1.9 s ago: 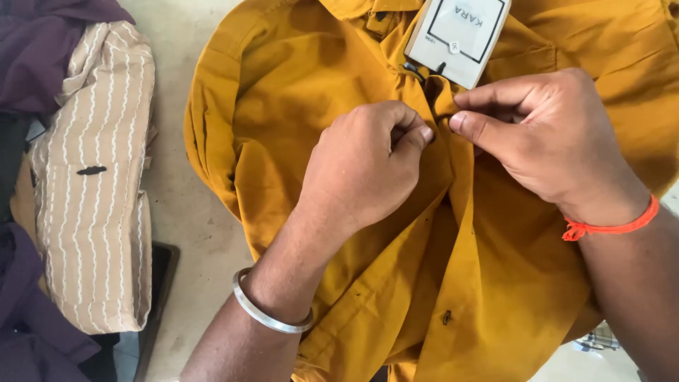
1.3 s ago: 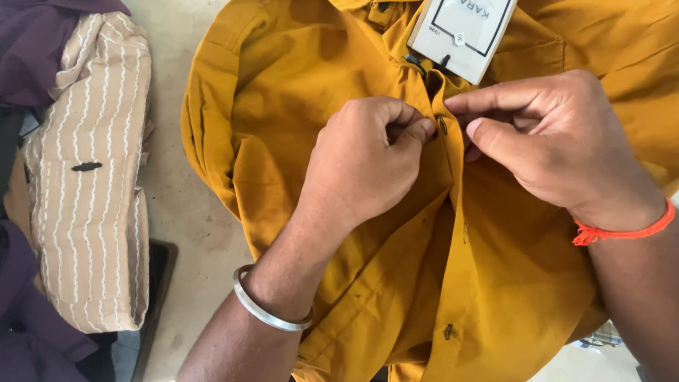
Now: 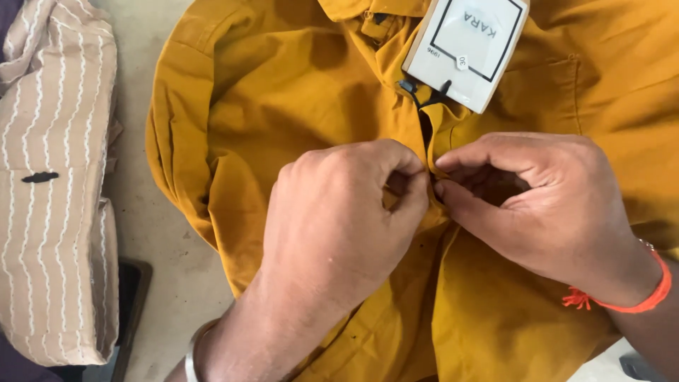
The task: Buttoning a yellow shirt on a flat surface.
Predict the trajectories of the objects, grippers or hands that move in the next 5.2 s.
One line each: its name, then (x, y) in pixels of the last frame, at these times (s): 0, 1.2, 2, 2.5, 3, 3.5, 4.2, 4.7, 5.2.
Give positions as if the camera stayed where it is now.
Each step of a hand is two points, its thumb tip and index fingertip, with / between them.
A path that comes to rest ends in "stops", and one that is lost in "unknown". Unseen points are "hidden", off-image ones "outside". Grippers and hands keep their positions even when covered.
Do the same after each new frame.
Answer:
mustard yellow button-up shirt: (430, 233) (434, 237) (433, 238) (433, 240) (441, 233) (441, 233) (452, 229) (450, 218) (447, 213)
left hand: (419, 182)/(413, 179) (410, 176)/(412, 172) (420, 170)/(418, 157) (426, 177)/(414, 137) (430, 173)/(388, 138) (431, 181)/(427, 133) (447, 179)/(424, 152) (441, 148)/(428, 135) (438, 146)/(433, 132)
right hand: (447, 187)/(446, 167) (464, 169)/(454, 153) (458, 165)/(450, 149) (439, 186)/(439, 155) (439, 173)/(445, 150) (446, 172)/(440, 154) (459, 167)/(507, 139) (457, 154)/(458, 136) (444, 148)/(456, 131)

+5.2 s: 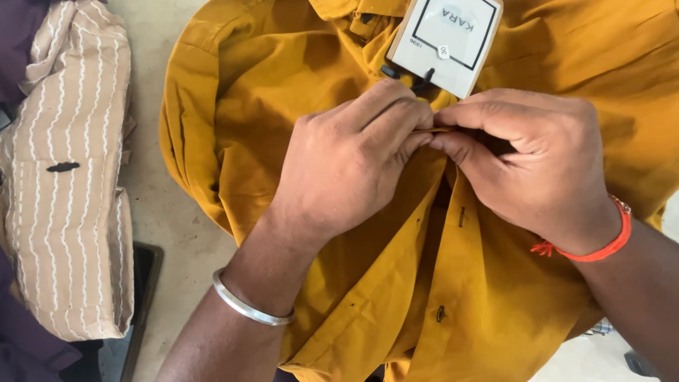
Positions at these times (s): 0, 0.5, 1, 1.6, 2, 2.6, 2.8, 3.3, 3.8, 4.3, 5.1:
mustard yellow button-up shirt: (435, 196) (427, 203) (433, 204) (439, 208) (439, 204) (435, 205) (437, 204) (438, 209) (430, 208) (427, 209) (424, 196)
left hand: (426, 133)/(420, 119) (411, 146)/(407, 133) (418, 136)/(386, 125) (428, 142)/(408, 142) (419, 138)/(409, 131) (429, 134)/(419, 123) (432, 135)/(419, 124) (431, 145)/(437, 100) (413, 145)/(407, 128) (404, 147)/(403, 137) (410, 130)/(403, 113)
right hand: (432, 134)/(442, 117) (430, 139)/(447, 131) (436, 133)/(448, 125) (445, 138)/(440, 134) (449, 127)/(447, 122) (443, 120)/(448, 115) (447, 122)/(443, 117) (442, 142)/(442, 132) (430, 152)/(434, 138) (428, 145)/(437, 133) (429, 128)/(437, 124)

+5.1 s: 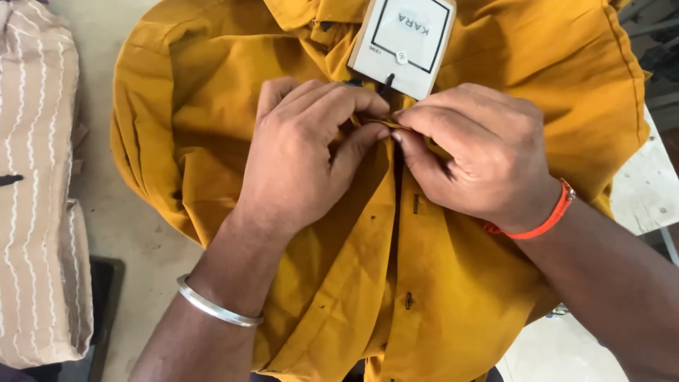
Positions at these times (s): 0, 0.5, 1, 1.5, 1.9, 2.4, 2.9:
mustard yellow button-up shirt: (398, 191) (395, 191) (398, 192) (402, 194) (409, 199) (402, 201) (409, 197)
left hand: (384, 127)/(376, 112) (383, 121)/(367, 118) (386, 145)/(374, 150) (384, 135)/(388, 116) (383, 125)/(388, 111) (385, 141)/(396, 125) (330, 168)/(312, 138)
right hand: (401, 125)/(407, 121) (403, 126)/(411, 113) (409, 131)/(418, 119) (410, 132)/(419, 117) (446, 119)/(441, 126) (415, 144)/(421, 131) (422, 133)/(418, 76)

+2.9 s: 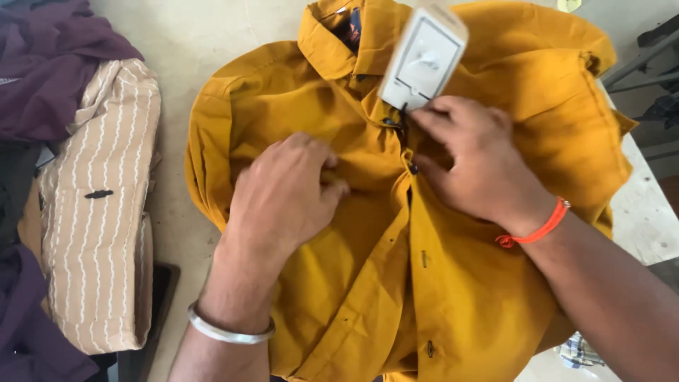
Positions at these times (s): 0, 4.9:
mustard yellow button-up shirt: (408, 212) (433, 239)
left hand: (342, 187)/(326, 164) (367, 274)/(370, 227)

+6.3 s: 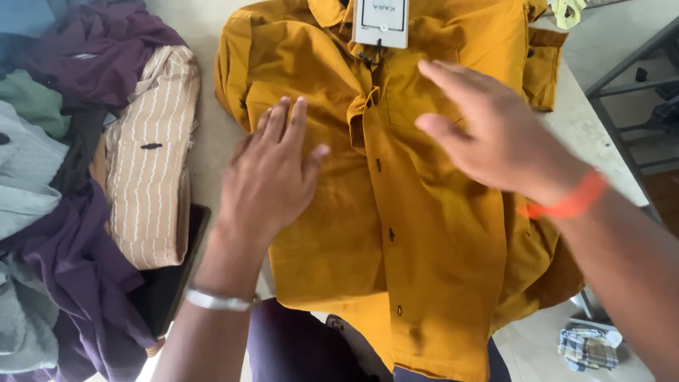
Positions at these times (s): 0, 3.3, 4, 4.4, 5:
left hand: (322, 153)/(297, 107) (413, 361)/(396, 326) (403, 350)/(401, 326) unknown
right hand: (424, 140)/(431, 82) (422, 374)/(420, 323) outside unknown

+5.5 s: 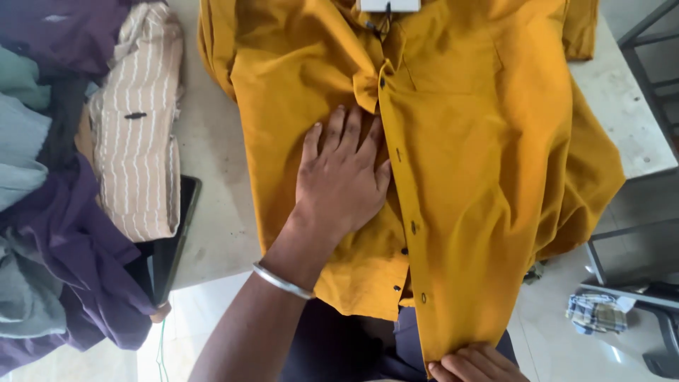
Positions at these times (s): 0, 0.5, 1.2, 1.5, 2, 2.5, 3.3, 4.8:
mustard yellow button-up shirt: (403, 149) (401, 143) (395, 147) (397, 136) (388, 144) (389, 136) (383, 126) (376, 125)
left hand: (386, 163)/(374, 116) (379, 199)/(363, 153) (362, 180)/(366, 163) (369, 169)/(369, 164) (370, 168)/(372, 162) (361, 149)/(355, 156) (370, 158)/(363, 172) (377, 148)/(373, 152)

